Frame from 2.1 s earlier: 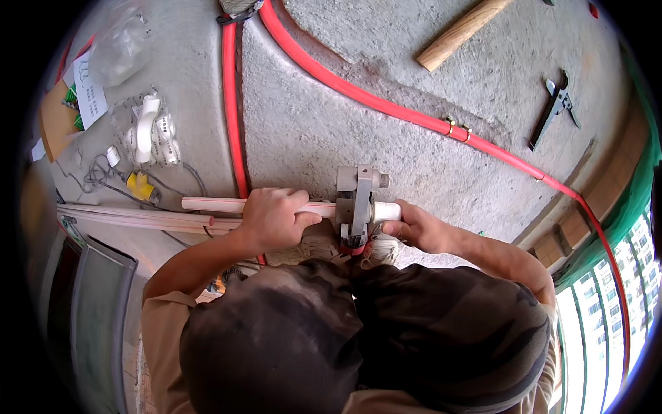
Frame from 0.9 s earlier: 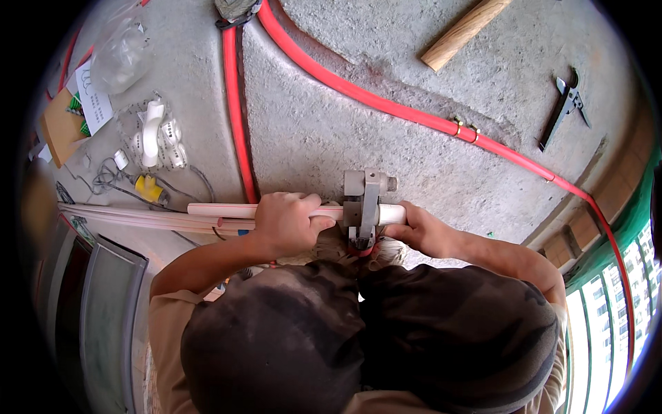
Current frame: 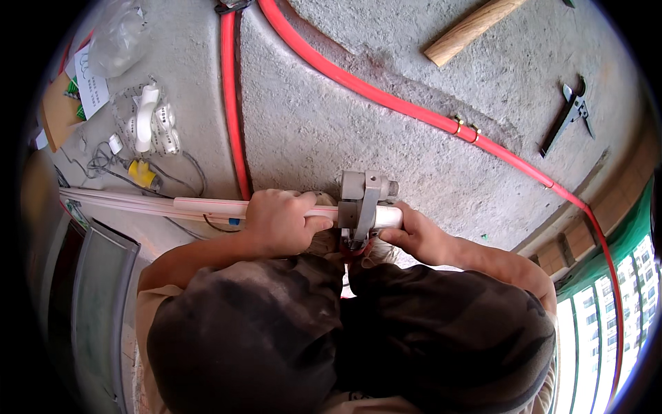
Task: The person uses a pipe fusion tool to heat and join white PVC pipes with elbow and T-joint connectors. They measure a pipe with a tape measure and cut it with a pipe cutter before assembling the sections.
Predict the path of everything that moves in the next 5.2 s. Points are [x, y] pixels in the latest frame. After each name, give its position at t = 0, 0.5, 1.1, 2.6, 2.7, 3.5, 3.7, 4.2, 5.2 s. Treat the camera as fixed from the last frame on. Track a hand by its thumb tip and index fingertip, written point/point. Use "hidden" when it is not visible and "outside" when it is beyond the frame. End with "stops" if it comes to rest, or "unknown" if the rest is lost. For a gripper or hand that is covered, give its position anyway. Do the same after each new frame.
short white pipe with red stripe: [259, 209] [256, 211] [256, 209] [259, 196] [260, 199] [259, 197] [260, 197] [217, 214] [257, 246]
white elbow connector: [388, 217] [384, 214] [386, 232] [389, 208] [388, 210] [387, 209] [386, 210] [389, 210] [414, 248]
left hand: [327, 223]/[304, 213] [326, 222]/[307, 211] [328, 224]/[303, 212] [332, 214]/[305, 205] [331, 214]/[305, 205] [321, 213]/[302, 202] [320, 215]/[300, 203] [262, 218]/[246, 209] [335, 261]/[308, 243]
right hand: [379, 235]/[383, 219] [374, 234]/[379, 216] [372, 256]/[372, 231] [378, 230]/[380, 217] [378, 230]/[380, 217] [380, 220]/[378, 213] [381, 220]/[379, 213] [385, 221]/[381, 213] [424, 258]/[398, 224]

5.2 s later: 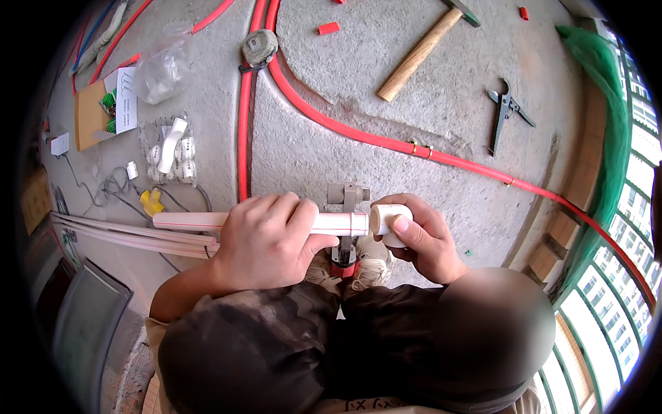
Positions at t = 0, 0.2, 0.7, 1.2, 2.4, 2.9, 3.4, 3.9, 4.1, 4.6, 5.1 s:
short white pipe with red stripe: [264, 223] [265, 227] [265, 229] [258, 226] [249, 227] [125, 74] outside outside outside outside [225, 114]
white elbow connector: [391, 220] [388, 226] [387, 231] [383, 228] [377, 232] [383, 223] [375, 301] [362, 314] [358, 314] [350, 298] [325, 261]
left hand: [328, 240]/[305, 219] [329, 245]/[308, 224] [334, 248]/[307, 231] stops
right hand: [398, 217]/[376, 212] [395, 223]/[373, 217] [389, 241]/[373, 219] [382, 238]/[373, 217] [374, 246]/[367, 223] [418, 244]/[370, 196] [367, 328]/[355, 265] [356, 348]/[343, 293] [346, 354]/[326, 290] [325, 328]/[310, 290] [314, 291]/[300, 243]

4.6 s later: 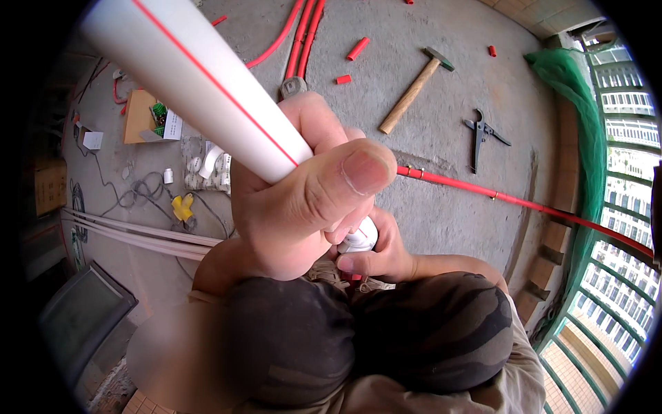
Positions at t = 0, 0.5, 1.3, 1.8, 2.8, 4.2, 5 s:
short white pipe with red stripe: [264, 140] [315, 91] [313, 134] [272, 115] [300, 140] [213, 225] [214, 198]
white elbow connector: [360, 236] [342, 219] [350, 246] [335, 215] [352, 255] [343, 236] [343, 232]
left hand: [359, 166]/[329, 174] [365, 103]/[341, 119] [357, 145]/[326, 150] [330, 106]/[309, 124] [339, 151]/[316, 159] [302, 205]/[271, 212] [299, 182]/[275, 200]
right hand: [340, 263]/[331, 230] [333, 237]/[324, 210] [330, 266]/[329, 243] [317, 246]/[326, 210] [326, 257]/[333, 246] [328, 255]/[338, 220] [327, 253]/[341, 219]

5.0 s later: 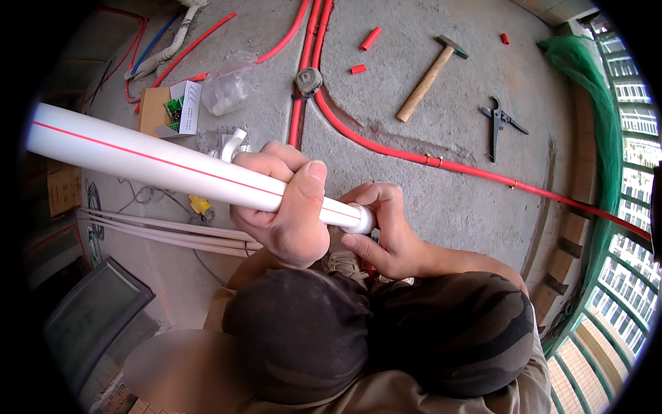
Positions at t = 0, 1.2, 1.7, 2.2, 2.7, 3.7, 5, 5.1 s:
short white pipe with red stripe: [228, 183] [313, 121] [366, 132] [393, 267] [286, 99] [264, 133] [361, 163] [359, 174]
white elbow connector: [361, 218] [395, 231] [383, 220] [371, 210] [361, 201] [375, 230] [397, 262] [403, 267]
left hand: [314, 165]/[290, 183] [371, 117]/[356, 137] [410, 168]/[396, 163] [425, 221]/[400, 228] [316, 86]/[303, 102] [369, 180]/[332, 170] [419, 228]/[381, 208] [419, 237]/[381, 216]
right hand: [344, 240]/[358, 205] [412, 189]/[364, 216] [406, 171]/[362, 189] [391, 155]/[361, 161] [334, 242]/[343, 178] [357, 236]/[360, 205] [411, 216]/[369, 243] [412, 218]/[370, 242]

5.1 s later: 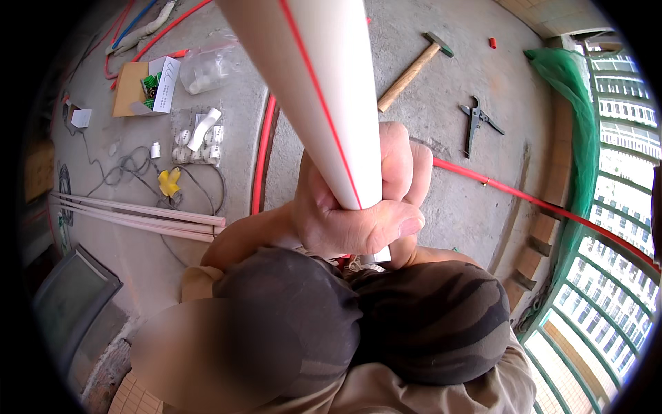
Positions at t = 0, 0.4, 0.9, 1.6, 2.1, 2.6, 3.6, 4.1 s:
short white pipe with red stripe: [346, 155] [328, 154] [258, 108] [283, 69] [303, 85] [352, 82] [409, 86] [463, 80]
white elbow connector: [379, 255] [379, 255] [358, 227] [323, 199] [337, 208] [363, 228] [429, 151] [418, 156]
long white pipe without cap: [134, 208] [134, 208] [134, 208] [134, 208] [134, 208] [134, 208] [133, 214] [119, 199]
left hand: [402, 223]/[369, 199] [397, 227]/[366, 205] [301, 138]/[292, 132] [298, 51]/[304, 73] [333, 94]/[316, 100] [323, 114]/[338, 105] [205, 227]/[203, 218] [218, 191]/[217, 185]
right hand: [391, 205]/[345, 229] [388, 203]/[341, 220] [373, 191]/[332, 202] [315, 210]/[309, 191] [312, 227]/[318, 213] [379, 242]/[340, 234] [436, 137]/[423, 136] [424, 149]/[424, 133]

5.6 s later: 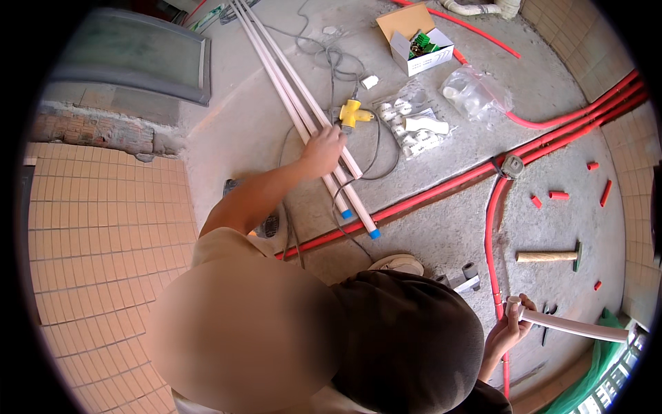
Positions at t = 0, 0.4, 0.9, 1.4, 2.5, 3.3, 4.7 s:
short white pipe with red stripe: [574, 327] [566, 327] [566, 331] [563, 329] [563, 332] [537, 277] [538, 274]
white elbow connector: [514, 307] [507, 311] [509, 314] [505, 315] [504, 317] [504, 315] [498, 312]
long white pipe without cap: [300, 85] [290, 76] [304, 59] [306, 74] [324, 83] stops
long white pipe with blue end cap: [288, 101] [288, 101] [288, 101] [288, 101] [278, 96] [440, 157] [401, 124]
blue pipe end cap: [346, 214] [346, 214] [346, 214] [346, 214] [313, 173] [500, 276] [443, 358]
left hand: [335, 155]/[342, 145] [343, 181]/[352, 168] [365, 160]/[374, 155] [365, 186]/[365, 178] [295, 133]/[297, 131] [469, 241]/[467, 233] [431, 221]/[425, 204]
right hand: [517, 306]/[527, 299] [510, 306]/[521, 300] [510, 309]/[520, 303] [509, 308]/[517, 304] [506, 314]/[517, 309] [501, 313]/[525, 306] [558, 291]/[560, 287]

